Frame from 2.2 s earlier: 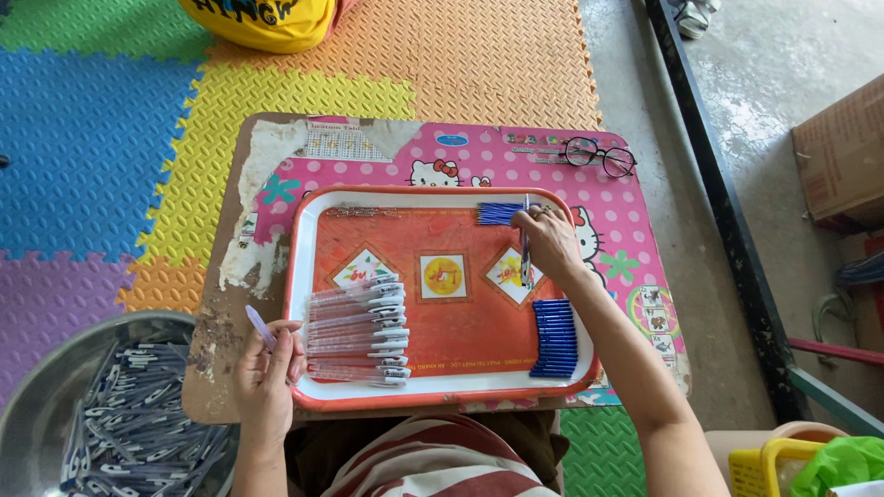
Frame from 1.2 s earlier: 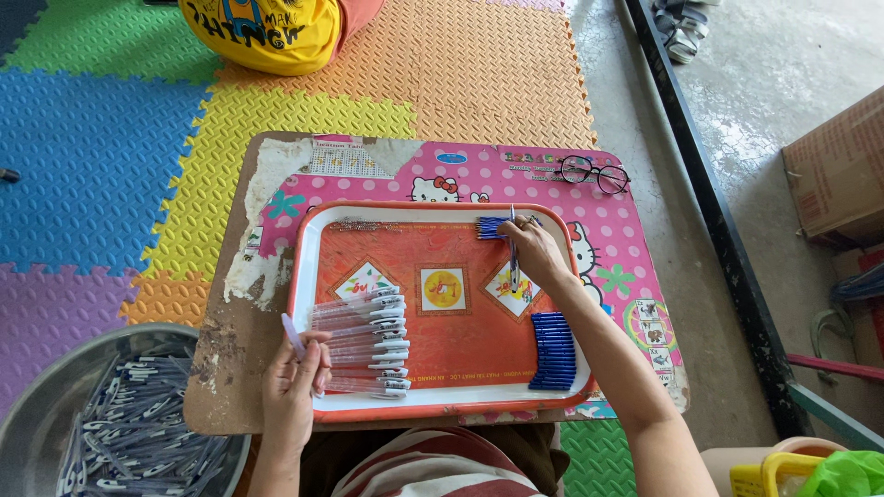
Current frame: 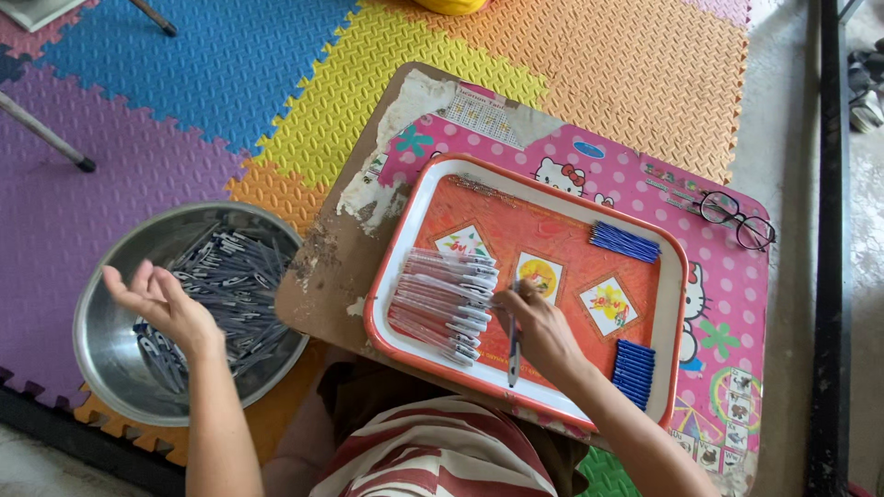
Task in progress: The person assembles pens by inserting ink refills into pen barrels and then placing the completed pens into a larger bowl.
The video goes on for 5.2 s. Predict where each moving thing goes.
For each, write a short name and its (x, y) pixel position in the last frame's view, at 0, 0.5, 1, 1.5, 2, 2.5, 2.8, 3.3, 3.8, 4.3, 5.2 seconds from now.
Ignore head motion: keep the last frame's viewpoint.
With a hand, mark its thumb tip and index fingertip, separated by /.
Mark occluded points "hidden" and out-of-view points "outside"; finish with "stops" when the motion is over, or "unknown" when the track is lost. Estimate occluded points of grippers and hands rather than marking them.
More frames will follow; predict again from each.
white and blue retractable pen: (514, 338) (510, 321) (619, 439) (615, 443) (599, 443) (663, 436) (674, 431) (675, 419) (657, 404) (638, 456) (733, 357)
clear pen barrel with white clip: hidden hidden hidden hidden (271, 267) (585, 385) (566, 368) (566, 373) (571, 385) (564, 383) (548, 413)
blue pen plunger: hidden hidden hidden hidden hidden (641, 376) (580, 316) (580, 322) (599, 339) (591, 328) (679, 333)
left hand: (161, 272)/(111, 273) (278, 338)/(255, 313) (248, 330)/(255, 326) (231, 308)/(229, 304) (236, 251)/(235, 246) (555, 405)/(564, 377) (566, 378)/(580, 353) (569, 392)/(571, 350) (579, 406)/(580, 361) (571, 393)/(572, 356) (550, 420)/(573, 395)
right hand: (497, 309)/(491, 301) (491, 302)/(487, 291) (579, 403)/(579, 386) (584, 400)/(583, 390) (563, 399)/(563, 387) (624, 381)/(623, 367) (663, 391)/(637, 344) (624, 396)/(613, 382) (616, 394)/(608, 382) (605, 405)/(597, 391) (712, 318)/(688, 315)

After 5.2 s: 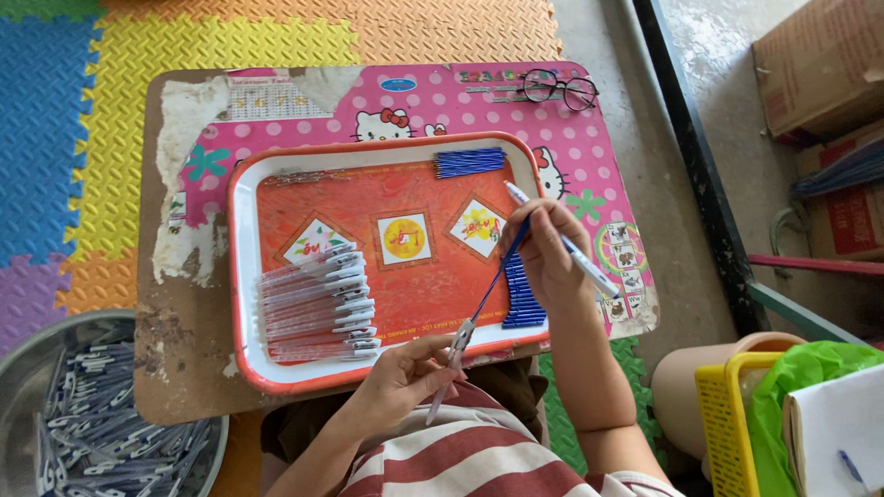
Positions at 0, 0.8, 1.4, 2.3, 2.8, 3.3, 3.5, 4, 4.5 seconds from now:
white and blue retractable pen: (564, 242) (566, 277) (550, 251) (486, 324) (499, 171) (483, 256) (463, 256) (436, 239) (375, 180)
clear pen barrel with white clip: (449, 370) (408, 301) (360, 299) (398, 313) (345, 277) (377, 283) (378, 252) (265, 242) (248, 281)
blue pen plunger: (515, 242) (495, 275) (521, 251) (519, 248) (519, 248) hidden hidden hidden hidden
thin blue ink refill: (486, 294) (451, 294) (420, 285) (429, 309) (461, 156) (455, 154) (455, 154) hidden hidden
left hand: (453, 376)/(465, 341) (434, 306)/(439, 301) (383, 301)/(391, 294) (416, 318)/(419, 311) (341, 299)/(347, 259) (374, 293)/(365, 260) (347, 260)/(340, 232) (208, 238)/(197, 223) (181, 289)/(177, 281)
right hand: (533, 215)/(515, 222) (516, 271)/(513, 258) (534, 243)/(529, 238) (448, 311)/(440, 303) (486, 156)/(482, 153) (416, 252)/(418, 245) (425, 250)/(424, 250) (407, 233)/(402, 228) (360, 166)/(341, 156)

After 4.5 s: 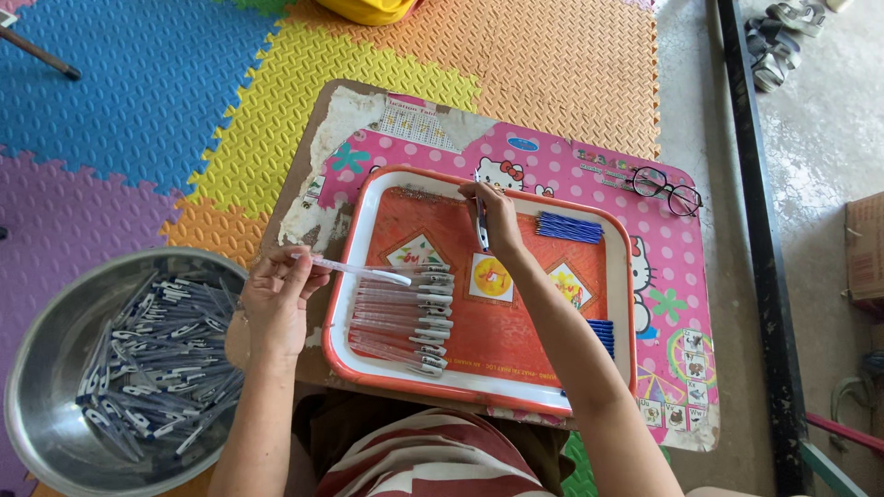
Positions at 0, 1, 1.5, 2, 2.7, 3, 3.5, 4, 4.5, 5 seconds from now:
white and blue retractable pen: (481, 218) (466, 281) (474, 299) (606, 399) (563, 407) (577, 399) (610, 410) (883, 483) (626, 387) hidden
clear pen barrel with white clip: (352, 269) (402, 266) stops
clear pen barrel with white clip: hidden hidden hidden (168, 357) (467, 347) (481, 364) (520, 381) (470, 326) (463, 306) (484, 306)
blue pen plunger: hidden hidden hidden hidden hidden (548, 376) (562, 370) (478, 292) (463, 267) (495, 253)
left hand: (306, 257)/(304, 249) (277, 250)/(249, 233) (238, 379)/(211, 355) (181, 362)/(132, 338) (456, 351)/(423, 320) (471, 366)/(442, 358) (514, 396)/(526, 379) (477, 361)/(488, 324) (471, 352)/(474, 299) (478, 320)/(498, 283)
right hand: (471, 202)/(460, 189) (436, 273)/(433, 266) (448, 297)/(445, 280) (566, 378)/(561, 363) (519, 389)/(520, 371) (545, 385)/(539, 364) (577, 378)/(575, 363) outside (575, 363)/(571, 344) outside

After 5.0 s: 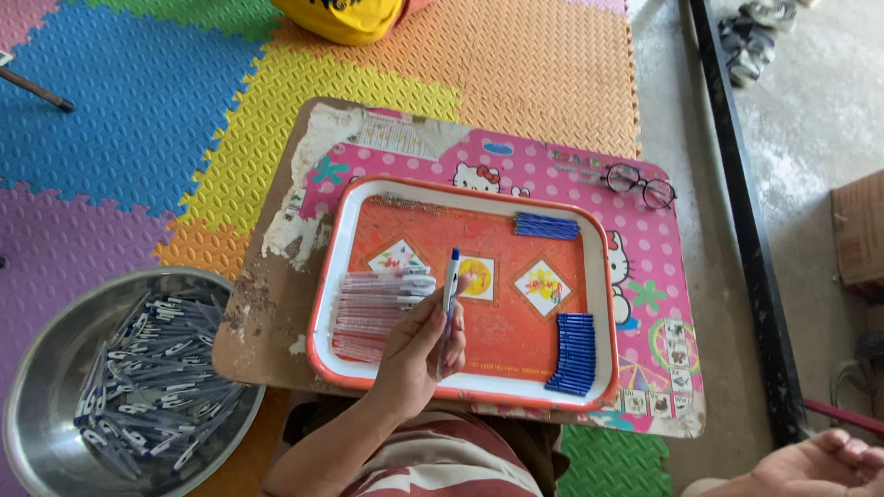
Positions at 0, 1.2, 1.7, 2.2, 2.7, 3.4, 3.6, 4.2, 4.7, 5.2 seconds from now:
white and blue retractable pen: hidden (578, 367) (592, 384) (606, 325) (642, 331) (583, 341) (593, 337) (548, 325) (528, 332) (544, 340)
clear pen barrel with white clip: (449, 306) (496, 346) (474, 328) (492, 371) (451, 371) (351, 253) (382, 253) (481, 279) (471, 241) hidden
blue pen plunger: (456, 255) (517, 306) (494, 287) (547, 318) (587, 299) (573, 320) stops
thin blue ink refill: hidden hidden hidden hidden hidden hidden hidden (498, 280) (486, 290) (503, 300)
left hand: (443, 320)/(463, 285) (493, 367)/(498, 322) (476, 350)/(479, 325) (491, 381)/(505, 372) (452, 388)/(465, 369) (363, 281)/(375, 257) (388, 285)/(399, 255) (487, 261)/(502, 260) (487, 208)/(473, 229) (474, 198)/(477, 204)
right hand: (883, 463)/(871, 460) (524, 357)/(522, 350) (554, 346)/(536, 338) (566, 291)/(545, 299) (597, 297)/(595, 293) (564, 320)/(556, 310) (567, 312)/(560, 306) (515, 303)/(514, 298) (493, 311)/(488, 303) (506, 310)/(506, 305)

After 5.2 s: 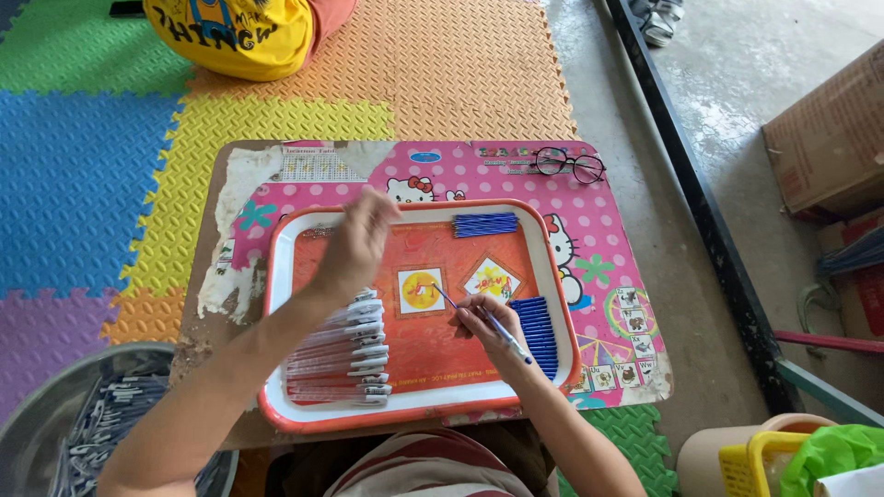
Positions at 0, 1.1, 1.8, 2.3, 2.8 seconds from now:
white and blue retractable pen: (500, 331) hidden (509, 226) (408, 287) (380, 296)
clear pen barrel with white clip: hidden hidden (305, 269) (338, 278) (338, 300)
thin blue ink refill: (450, 301) hidden (480, 216) stops
left hand: (388, 209)/(395, 215) (339, 226)/(340, 223) (270, 248)/(266, 234) (279, 275)/(261, 258) (172, 423)/(148, 424)

